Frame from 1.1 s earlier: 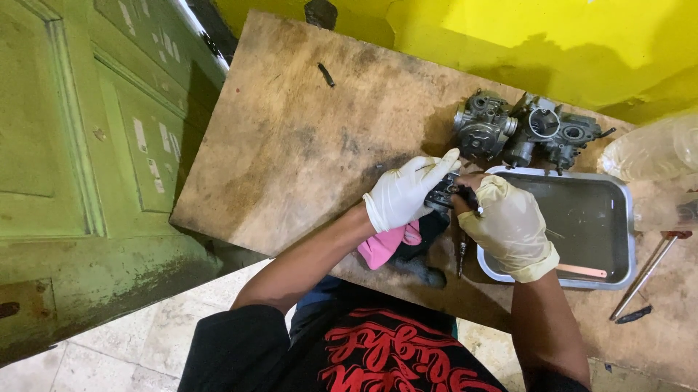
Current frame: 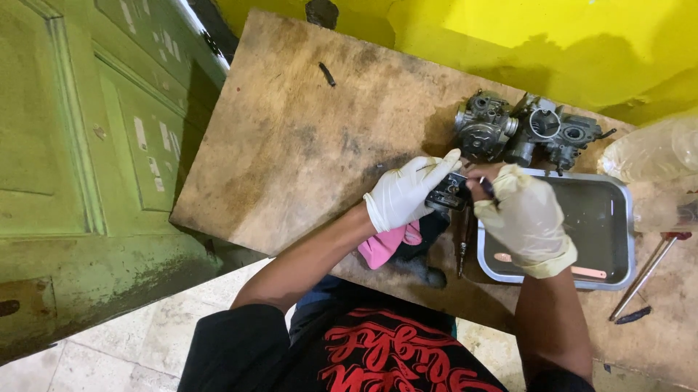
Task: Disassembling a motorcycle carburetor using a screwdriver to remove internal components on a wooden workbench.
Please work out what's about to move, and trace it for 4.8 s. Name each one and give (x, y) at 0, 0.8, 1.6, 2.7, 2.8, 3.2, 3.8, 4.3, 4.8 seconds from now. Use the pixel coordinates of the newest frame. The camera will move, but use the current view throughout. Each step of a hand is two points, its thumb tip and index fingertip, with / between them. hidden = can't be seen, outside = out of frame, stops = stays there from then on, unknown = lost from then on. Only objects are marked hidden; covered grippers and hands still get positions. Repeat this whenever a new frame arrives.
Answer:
small carburetor body with open float chamber: (448, 192) (385, 121) (388, 121) (429, 161) (430, 162) (430, 164) (432, 162) (431, 159) (431, 156)
screwdriver with red and black handle: hidden (536, 217) (464, 183) (556, 203) (554, 203) (551, 198) (550, 192) (549, 195) (446, 218)
left hand: (437, 200)/(448, 156) (389, 140)/(363, 83) (392, 139)/(364, 82) (426, 174)/(420, 126) (427, 178)/(420, 128) (428, 182)/(425, 128) (423, 181)/(425, 125) (422, 179)/(429, 127) (417, 172)/(426, 124)
right hand: (474, 191)/(472, 179) (455, 200)/(459, 191) (385, 182)/(392, 164) (469, 176)/(463, 149) (463, 172)/(456, 147) (458, 179)/(448, 149) (456, 176)/(452, 146) (453, 172)/(463, 157) (397, 277)/(401, 268)

